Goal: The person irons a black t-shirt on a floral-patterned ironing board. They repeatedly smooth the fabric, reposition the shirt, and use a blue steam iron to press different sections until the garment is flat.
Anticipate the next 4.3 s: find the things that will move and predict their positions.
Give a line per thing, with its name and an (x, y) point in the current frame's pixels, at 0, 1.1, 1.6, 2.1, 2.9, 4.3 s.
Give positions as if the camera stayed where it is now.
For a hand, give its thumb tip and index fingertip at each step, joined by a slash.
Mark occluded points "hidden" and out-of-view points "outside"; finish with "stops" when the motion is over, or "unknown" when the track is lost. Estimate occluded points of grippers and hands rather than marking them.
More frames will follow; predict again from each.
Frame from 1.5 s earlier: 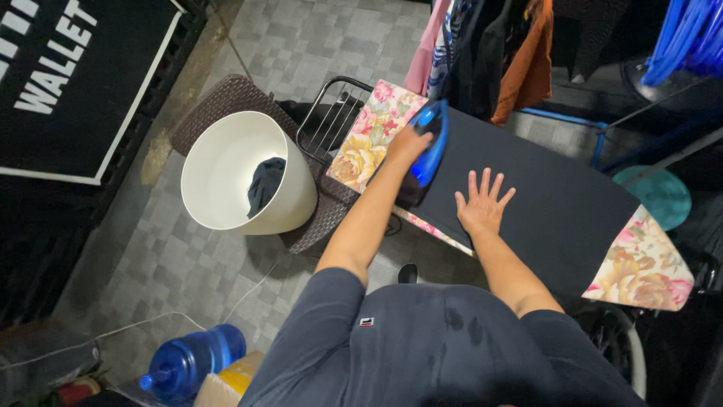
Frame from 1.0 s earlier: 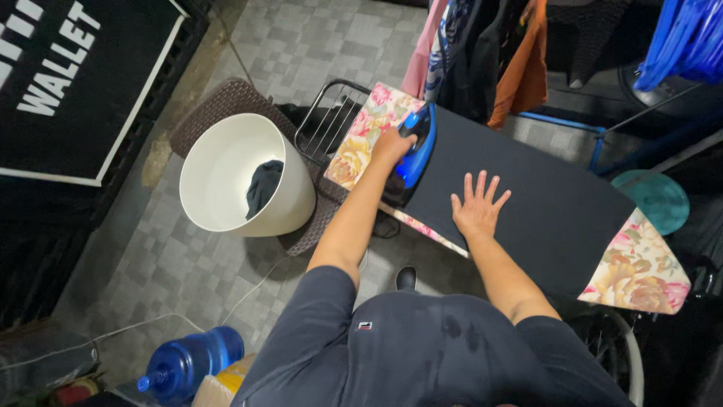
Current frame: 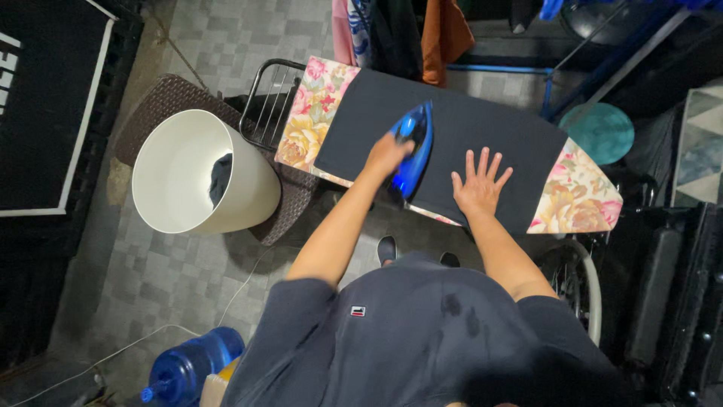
blue steam iron: (411, 150) (439, 123) (461, 132) (481, 129) (490, 173) (469, 231)
left hand: (413, 144)/(399, 139) (441, 116)/(428, 115) (459, 127)/(448, 121) (478, 123)/(467, 116) (490, 168)/(488, 152) (469, 225)/(474, 204)
right hand: (454, 175)/(471, 151) (502, 183)/(524, 164) (550, 152)/(554, 154) (539, 143)/(545, 147) (510, 212)/(518, 217) (530, 252)/(524, 242)

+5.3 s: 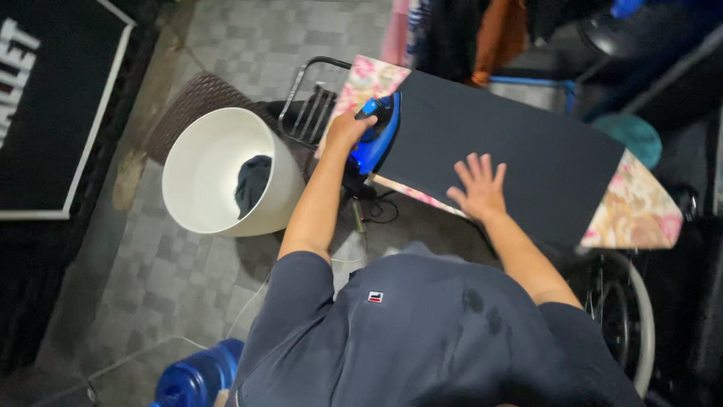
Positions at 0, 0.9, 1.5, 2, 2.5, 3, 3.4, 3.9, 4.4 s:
blue steam iron: (375, 135) (311, 79) (309, 91) stops
black t-shirt with white logo: (497, 158) (497, 158) (492, 145) (490, 135) (492, 157) (440, 181) (423, 199) (394, 258) (365, 231)
left hand: (375, 120)/(363, 123) (317, 76)/(311, 86) (334, 118)/(334, 120) (417, 157)/(395, 151) (413, 143)/(419, 138) (355, 205)/(358, 200) (335, 206)/(333, 208) (309, 257)/(311, 260) (359, 213)/(344, 194)
right hand: (450, 193)/(460, 163) (435, 181)/(435, 172) (453, 153)/(455, 153) (458, 155)/(454, 157) (441, 228)/(428, 226) (388, 300)/(369, 296) (441, 162)/(434, 154) (376, 249)/(369, 248) (394, 185)/(405, 177)

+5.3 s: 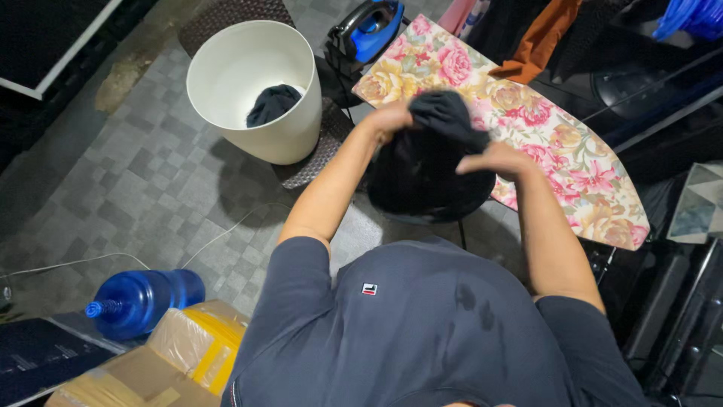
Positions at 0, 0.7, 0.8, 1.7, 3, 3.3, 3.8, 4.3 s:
black t-shirt with white logo: (432, 158) (434, 156) (436, 157) (447, 165) (411, 151) (414, 133) (446, 162) (423, 159)
left hand: (423, 126)/(430, 115) (429, 127)/(442, 114) (436, 129)/(441, 117) (434, 145)/(434, 141) (359, 40)/(352, 26) (320, 86)/(308, 67) (428, 133)/(434, 119) (403, 126)/(387, 87)
right hand: (457, 166)/(468, 156) (452, 163)/(451, 142) (449, 153)/(448, 136) (476, 136)/(454, 129) (463, 178)/(466, 166) (495, 139)/(482, 129) (447, 133)/(445, 112) (484, 129)/(467, 126)

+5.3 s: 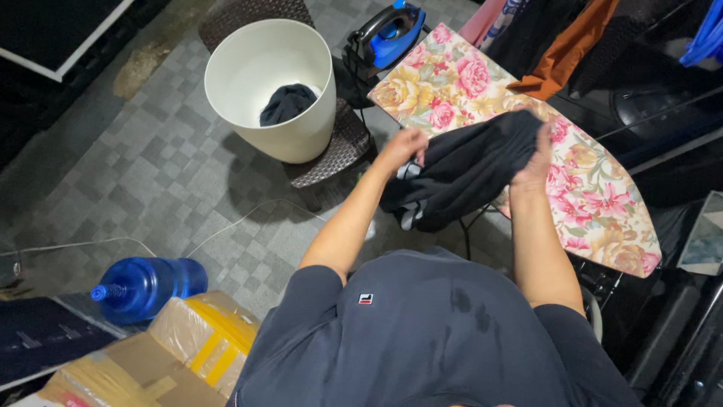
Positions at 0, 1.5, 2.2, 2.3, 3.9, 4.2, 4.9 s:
black t-shirt with white logo: (463, 167) (449, 166) (440, 172) (441, 162) (447, 169) (446, 180) (525, 122)
left hand: (427, 139)/(426, 145) (420, 173)/(424, 164) (427, 162)/(433, 162) (410, 146)/(425, 146) (418, 148)/(426, 141) (431, 189)/(438, 182) outside
right hand: (541, 124)/(518, 117) (456, 162)/(447, 139) (453, 136)/(441, 136) (457, 132)/(444, 131) (473, 153)/(452, 138) (469, 161)/(444, 139) (583, 172)/(573, 152)

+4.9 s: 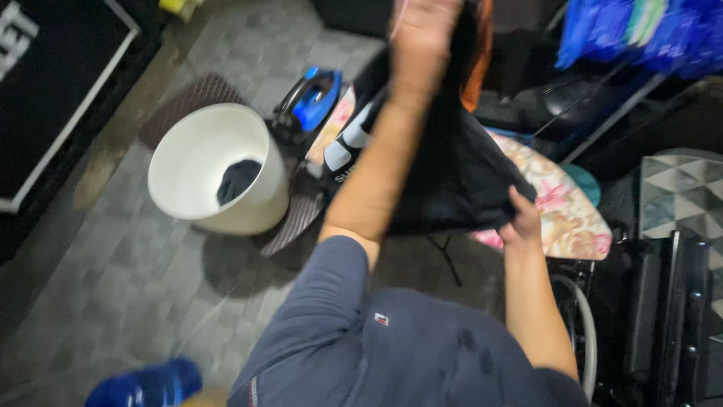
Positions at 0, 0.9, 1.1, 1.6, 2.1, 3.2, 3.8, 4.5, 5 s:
black t-shirt with white logo: (441, 158) (471, 199) (474, 199) (473, 204) (468, 215) (452, 217) (454, 215) (460, 221) (460, 217)
left hand: (445, 21)/(449, 16) (390, 183)/(394, 181) (392, 182)/(395, 181) (394, 185)/(397, 184) (373, 197)/(368, 194) (373, 201)/(379, 189) (337, 183)/(334, 184) (349, 168)/(350, 165) (323, 157)/(331, 155)
right hand: (511, 190)/(499, 171) (476, 251)/(490, 231) (479, 246)/(491, 224) (477, 254)/(487, 234) (501, 267)/(514, 273) (515, 215)/(522, 200) (443, 184)/(450, 191) (450, 188)/(458, 197) (471, 164)/(484, 175)

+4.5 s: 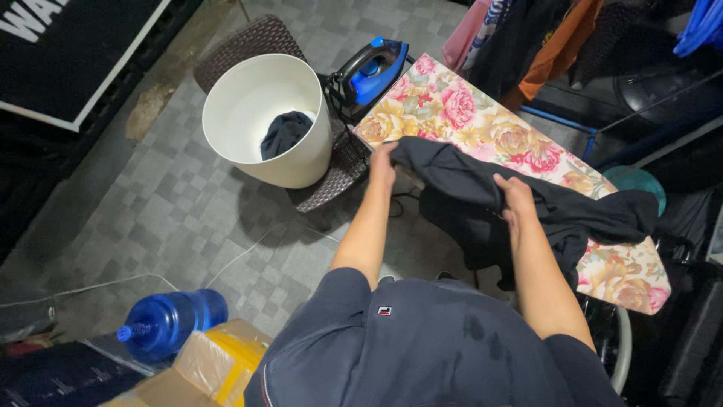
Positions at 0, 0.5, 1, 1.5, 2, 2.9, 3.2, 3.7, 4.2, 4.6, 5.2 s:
black t-shirt with white logo: (503, 209) (507, 207) (497, 205) (499, 211) (415, 214) (485, 195) (486, 217) (497, 203) (504, 204) (506, 201) (512, 195)
left hand: (394, 140)/(395, 137) (369, 125)/(377, 123) (388, 146)/(391, 132) (377, 146)/(383, 143) (364, 137)/(369, 134) (382, 134)/(388, 121) (380, 140)/(381, 136) (443, 92)/(435, 85) (439, 154)/(422, 145) (442, 141)/(434, 136) (420, 90)/(416, 81)
right hand: (497, 174)/(505, 184) (533, 151)/(545, 165) (525, 145)/(541, 164) (519, 163)/(524, 172) (467, 186)/(466, 184) (597, 195)/(601, 194) (617, 229)/(621, 235) (599, 183)/(610, 189) (479, 181)/(487, 162) (467, 172)/(483, 152) (454, 138)/(463, 120)

